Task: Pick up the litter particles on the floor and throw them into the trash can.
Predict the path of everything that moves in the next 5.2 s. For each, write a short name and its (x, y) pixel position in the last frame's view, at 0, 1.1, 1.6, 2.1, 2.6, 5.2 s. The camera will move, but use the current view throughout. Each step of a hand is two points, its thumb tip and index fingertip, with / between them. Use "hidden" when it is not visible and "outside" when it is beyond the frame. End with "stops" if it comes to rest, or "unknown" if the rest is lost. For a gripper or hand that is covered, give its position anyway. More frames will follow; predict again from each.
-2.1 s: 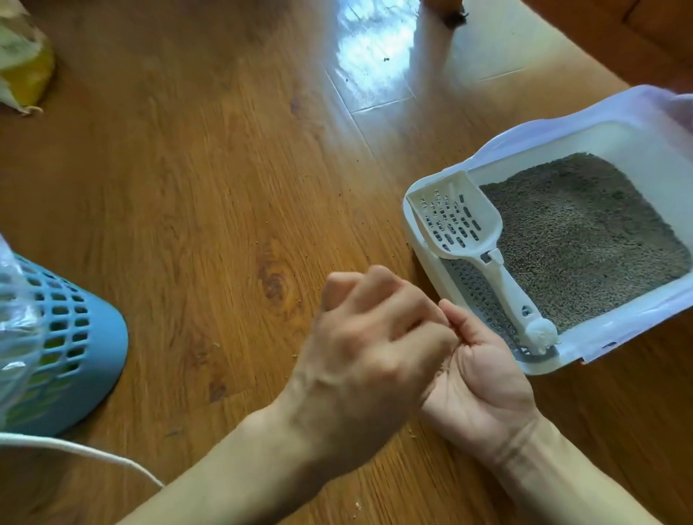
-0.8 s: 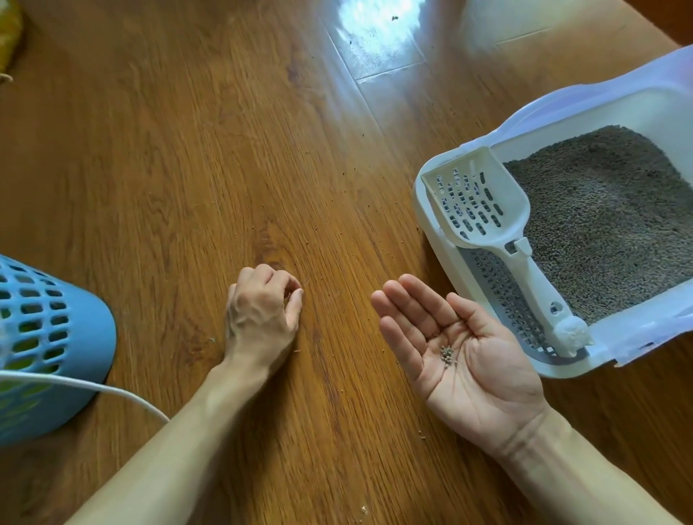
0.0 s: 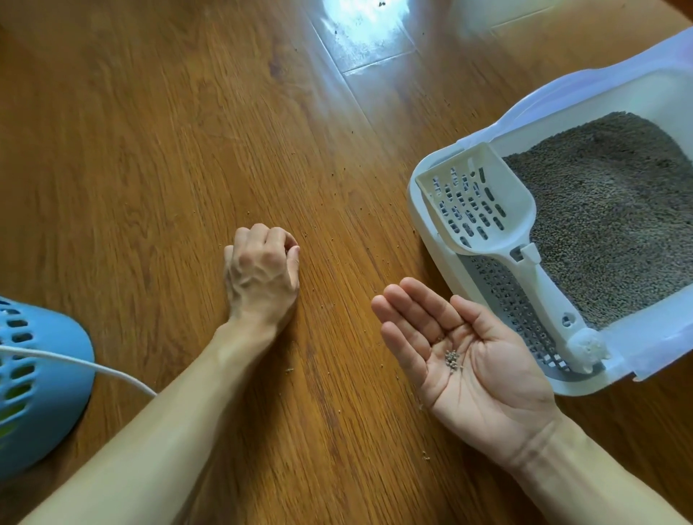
small bunch of gray litter particles: (452, 360) (455, 368) (455, 385) (487, 437) (473, 425) (441, 410)
left hand: (290, 248)/(283, 250) (303, 228)/(297, 232) (465, 331)/(448, 337) (284, 340)/(307, 331) (267, 426)/(267, 426) (294, 411)/(300, 407)
right hand: (432, 304)/(381, 297) (438, 306)/(386, 305) (439, 306)/(409, 312) (477, 349)/(415, 350) (458, 338)/(401, 344) (434, 345)/(371, 333)

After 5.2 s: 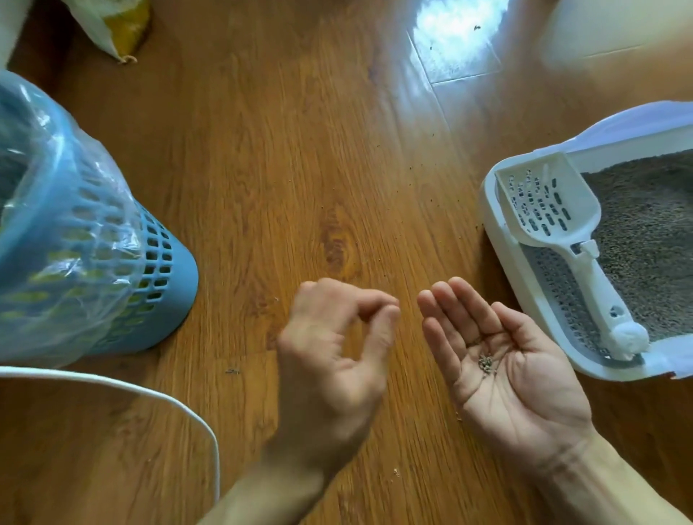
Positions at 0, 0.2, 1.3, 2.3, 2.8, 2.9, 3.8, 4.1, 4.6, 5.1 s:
small bunch of gray litter particles: (486, 365) (475, 361) (490, 352) (500, 338) (507, 336) (506, 332) (515, 331) (515, 338) stops
left hand: (392, 307)/(393, 309) (319, 314)/(323, 318) (357, 291)/(353, 292) (363, 250)/(358, 253) (372, 256)/(370, 256) (378, 257)/(373, 256) (450, 211)/(449, 215) (427, 228)/(426, 226) (437, 228)/(433, 229) (434, 236)/(434, 232)
right hand: (489, 311)/(435, 293) (461, 311)/(407, 295) (476, 302)/(429, 289) (498, 289)/(454, 279) (502, 290)/(464, 279) (502, 284)/(465, 275) (515, 280)/(472, 269) (511, 289)/(463, 281) (506, 295)/(460, 287) (506, 294)/(459, 286)

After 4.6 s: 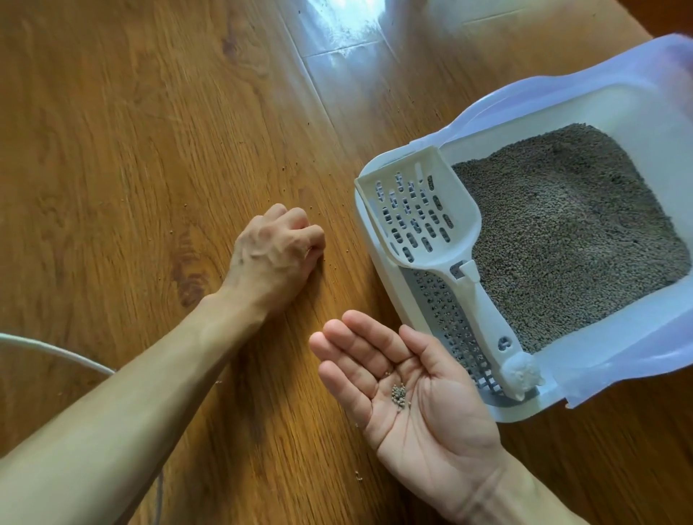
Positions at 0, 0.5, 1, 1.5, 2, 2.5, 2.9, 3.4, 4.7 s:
small bunch of gray litter particles: (398, 395) (399, 395) (399, 396) (399, 395) (399, 395) (399, 397) (400, 396) (399, 393) (291, 343)
left hand: (317, 244)/(314, 245) (316, 253)/(316, 248) (299, 239)/(299, 236) (313, 243)/(307, 242) (325, 248)/(315, 249) (330, 255)/(323, 254) (335, 256)/(328, 254) (346, 238)/(335, 238) (117, 230)/(131, 227)
right hand: (390, 332)/(334, 331) (389, 331)/(333, 330) (390, 330)/(335, 332) (390, 332)/(334, 331) (391, 330)/(336, 331) (392, 330)/(336, 331) (392, 330)/(336, 331) (392, 330)/(337, 331) (300, 280)/(236, 278)

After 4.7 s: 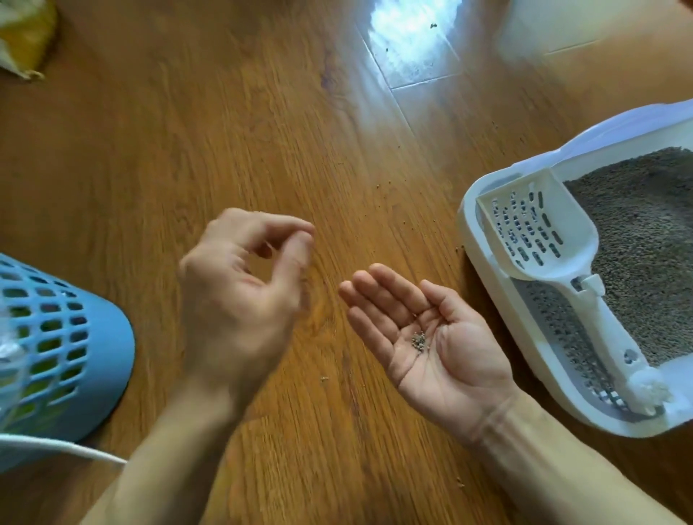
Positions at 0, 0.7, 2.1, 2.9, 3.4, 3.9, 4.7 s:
small bunch of gray litter particles: (419, 342) (464, 337) hidden outside hidden hidden (521, 317)
left hand: (304, 234)/(311, 232) (280, 235)/(274, 234) (573, 374)/(544, 388) outside (558, 317)/(551, 313) (272, 266)/(280, 280) (215, 289)/(216, 298)
right hand: (422, 286)/(375, 280) (453, 294)/(403, 288) (492, 315)/(423, 311) outside (681, 262)/outside (573, 145)/outside (498, 215)/(499, 242)

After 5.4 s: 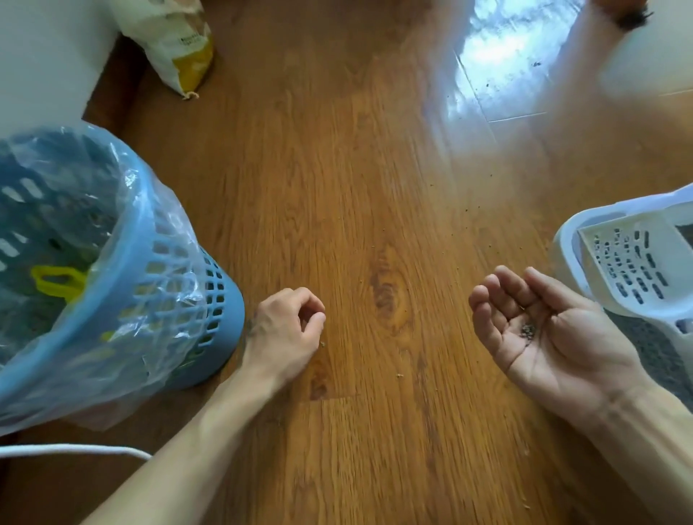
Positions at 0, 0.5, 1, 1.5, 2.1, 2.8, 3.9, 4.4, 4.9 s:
small bunch of gray litter particles: (527, 331) (604, 338) (593, 318) (585, 321) (584, 329) (584, 335) (538, 341) (553, 353) (572, 348)
left hand: (321, 309)/(321, 310) (409, 265)/(407, 263) (458, 210)/(453, 209) (476, 194)/(469, 199) (467, 216)/(460, 219) (482, 235)/(479, 241) (606, 293)/(576, 309) (526, 193)/(523, 210) (527, 239)/(525, 236)
right hand: (523, 266)/(505, 275) (599, 270)/(582, 276) (581, 257)/(563, 264) (564, 265)/(551, 272) (562, 273)/(548, 282) (561, 278)/(549, 286) (529, 277)/(489, 273) (552, 293)/(531, 295) (563, 293)/(539, 297)

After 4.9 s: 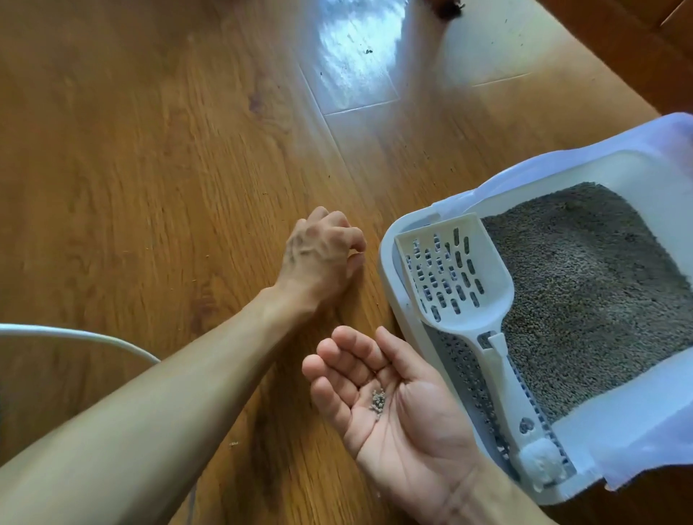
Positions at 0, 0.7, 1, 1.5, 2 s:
small bunch of gray litter particles: (378, 401) (372, 408) (375, 413) (379, 422) (360, 421)
left hand: (364, 248)/(362, 245) (368, 262)/(364, 263) (381, 273)/(373, 272) (390, 270)/(380, 267) (343, 285)/(336, 286)
right hand: (375, 325)/(335, 347) (371, 330)/(335, 354) (368, 334)/(336, 361) (377, 343)/(342, 367) (356, 340)/(320, 364)

